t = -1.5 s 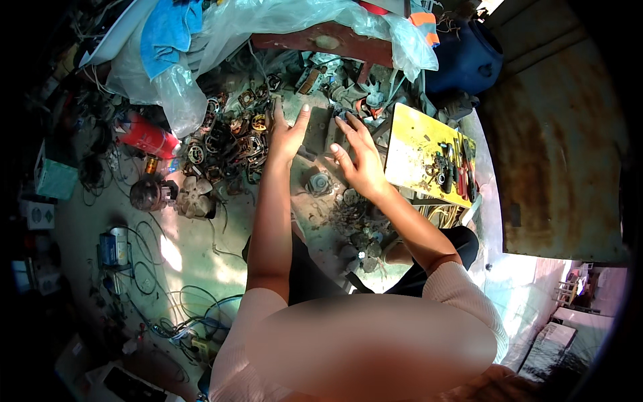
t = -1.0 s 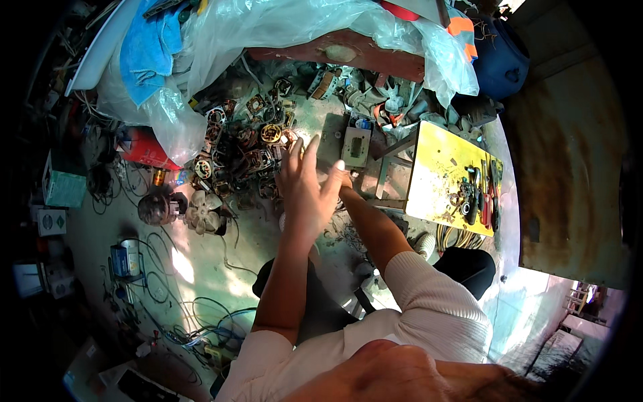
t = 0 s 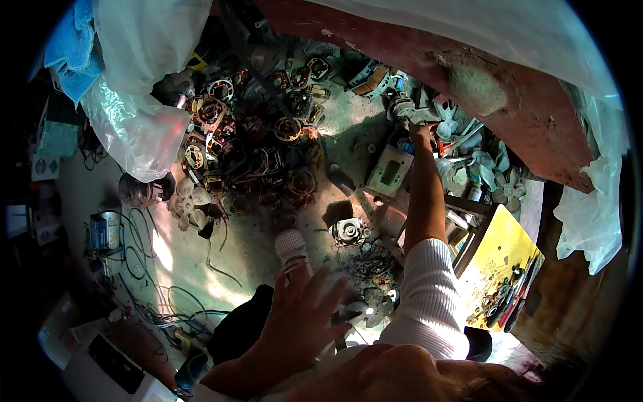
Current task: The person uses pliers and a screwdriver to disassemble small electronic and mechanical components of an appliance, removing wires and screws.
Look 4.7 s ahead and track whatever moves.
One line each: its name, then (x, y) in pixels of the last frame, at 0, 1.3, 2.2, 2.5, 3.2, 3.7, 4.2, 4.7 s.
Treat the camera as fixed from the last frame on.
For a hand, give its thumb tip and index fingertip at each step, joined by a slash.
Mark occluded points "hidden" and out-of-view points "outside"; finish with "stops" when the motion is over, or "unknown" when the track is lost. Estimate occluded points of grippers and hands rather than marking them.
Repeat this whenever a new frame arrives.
small metal fan motor with shaft and rusty bracket: (410, 111) (429, 304) (428, 293) (437, 289) (409, 290) (429, 299) (438, 327) (442, 299)
left hand: (343, 325)/(338, 283) (345, 293)/(366, 258) (418, 321)/(411, 286) (432, 306)/(437, 276) (404, 303)/(417, 265) (429, 322)/(426, 280) (426, 325)/(447, 310) (438, 321)/(436, 279)
right hand: (405, 120)/(409, 121) (435, 330)/(418, 309) (477, 325)/(490, 305) (539, 311)/(543, 297) (511, 296)/(519, 289) (522, 295)/(523, 290) (506, 295)/(512, 284) (509, 293)/(512, 283)

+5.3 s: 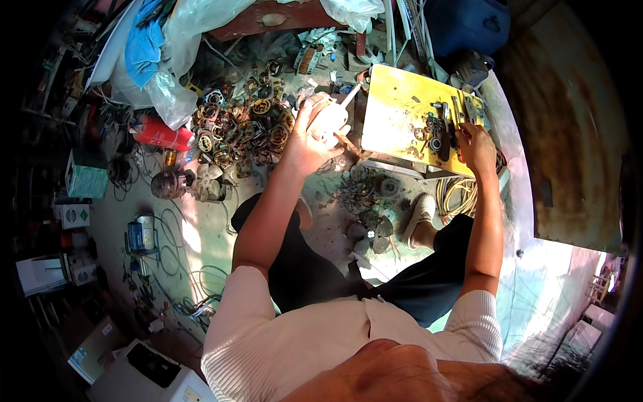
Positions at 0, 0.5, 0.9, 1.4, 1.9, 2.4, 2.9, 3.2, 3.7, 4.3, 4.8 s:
ratchet wrench with black handle: (444, 132) (444, 132) (444, 132) (448, 121) (452, 100) (391, 133) (396, 147) (411, 143) (405, 153) (396, 152) (388, 147)
left hand: (305, 101)/(330, 103) (299, 100)/(326, 107) (304, 100)/(329, 105) (305, 100)/(341, 104) (319, 106)/(331, 97) (328, 109)/(334, 96) (337, 114)/(336, 100) (344, 120)/(340, 104) (347, 124)/(338, 103) (342, 115)/(335, 102) (342, 111)/(336, 100)
right hand: (460, 133)/(463, 126) (493, 126)/(494, 123) (450, 131)/(457, 134) (447, 127)/(458, 127) (446, 109)/(443, 109) (388, 143)/(377, 140) (391, 141)/(375, 135) (409, 136)/(393, 135) (400, 146)/(384, 142) (386, 148)/(371, 131) (381, 144)/(370, 130)

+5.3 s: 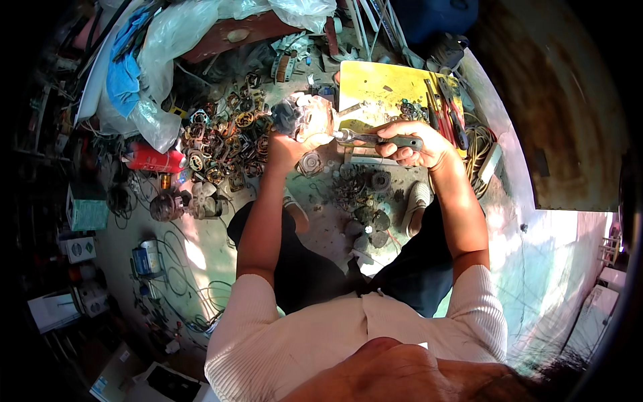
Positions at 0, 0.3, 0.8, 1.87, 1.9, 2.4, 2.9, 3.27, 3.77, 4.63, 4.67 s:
small metal fan motor with shaft and rusty bracket: (304, 118) (305, 123) (301, 121) (310, 115) (310, 115) (343, 125) (345, 127) (344, 126) (347, 125) stops
ratchet wrench with black handle: (380, 140) (377, 148) (367, 151) (354, 124) (354, 124) (392, 131) (393, 130) (391, 130) (389, 125) (375, 106) (377, 104)
left hand: (322, 138)/(307, 106) (321, 145)/(306, 109) (317, 134)/(309, 114) (310, 116)/(314, 109) (312, 117)/(316, 111) (330, 124)/(331, 134) (343, 135)/(313, 121) (353, 146)/(339, 104) (362, 150)/(350, 109) stops
right hand: (382, 132)/(361, 142) (379, 140)/(357, 152) (366, 147)/(349, 144) (351, 138)/(348, 108) (352, 140)/(349, 111) (389, 134)/(387, 138) (392, 134)/(385, 136) (388, 138)/(378, 128) (385, 131)/(376, 118) (380, 113)/(382, 115) (380, 113)/(382, 113)

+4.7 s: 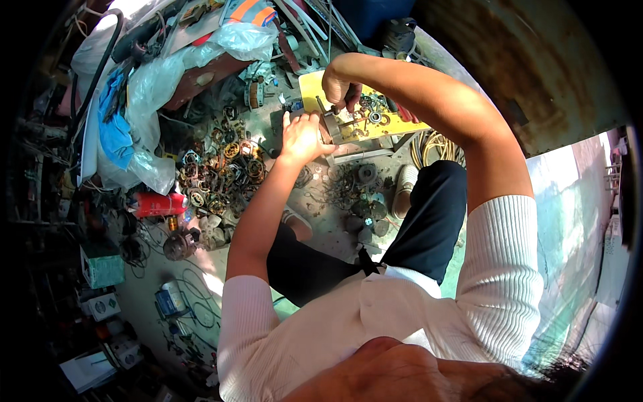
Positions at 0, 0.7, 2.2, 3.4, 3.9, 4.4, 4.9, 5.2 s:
ratchet wrench with black handle: (339, 105) (351, 108) (356, 151) (360, 135) (359, 142) (361, 134) (361, 137) (356, 139)
right hand: (343, 111)/(345, 111) (330, 110)/(328, 113) (356, 158)/(357, 140) (346, 135)/(348, 137) (351, 144)/(351, 149) (349, 136)/(345, 137) (347, 136)/(345, 141) (351, 144)/(352, 152)

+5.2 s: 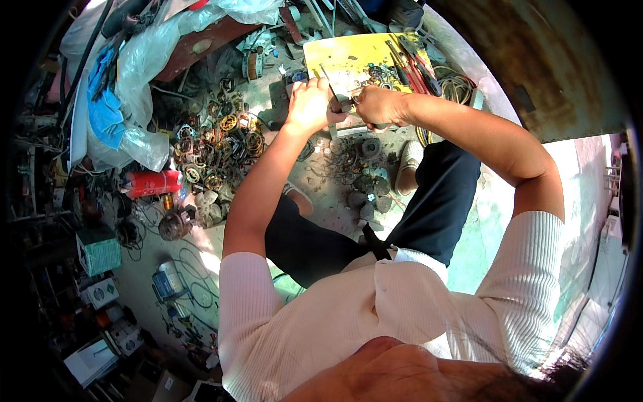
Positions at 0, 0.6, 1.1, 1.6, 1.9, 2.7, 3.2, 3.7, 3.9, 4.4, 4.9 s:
ratchet wrench with black handle: (364, 111) (363, 115) (358, 121) (368, 104) (358, 117) (368, 105) (356, 122) (371, 113) (362, 121) stops
right hand: (359, 115)/(359, 124) (366, 124)/(362, 109) (357, 135)/(362, 107) (354, 102)/(354, 110) (357, 131)/(357, 116) (355, 98)/(353, 106) (354, 129)/(362, 104) (359, 107)/(357, 111) (354, 121)/(350, 123) (358, 122)/(360, 102) (366, 124)/(363, 107)

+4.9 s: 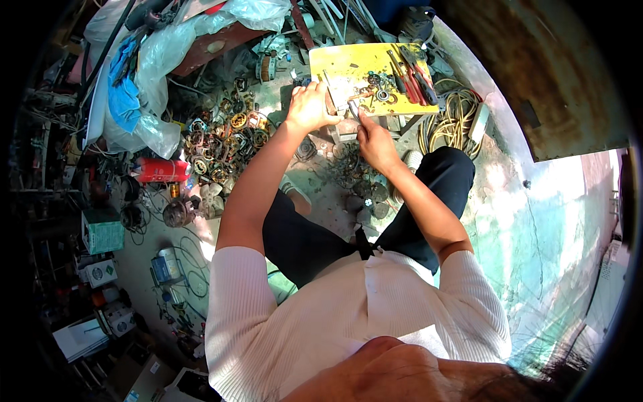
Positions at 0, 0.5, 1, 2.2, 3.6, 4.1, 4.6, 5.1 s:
ratchet wrench with black handle: (360, 122) (363, 117) (356, 123) (357, 77) (349, 93) (345, 72) (337, 68) (338, 70)
right hand: (361, 128)/(360, 112) (356, 114)/(356, 123) (357, 136)/(359, 112) (343, 83)/(341, 80) (349, 112)/(350, 107) (337, 80)/(339, 81) (328, 45)/(328, 61) (331, 47)/(332, 61)

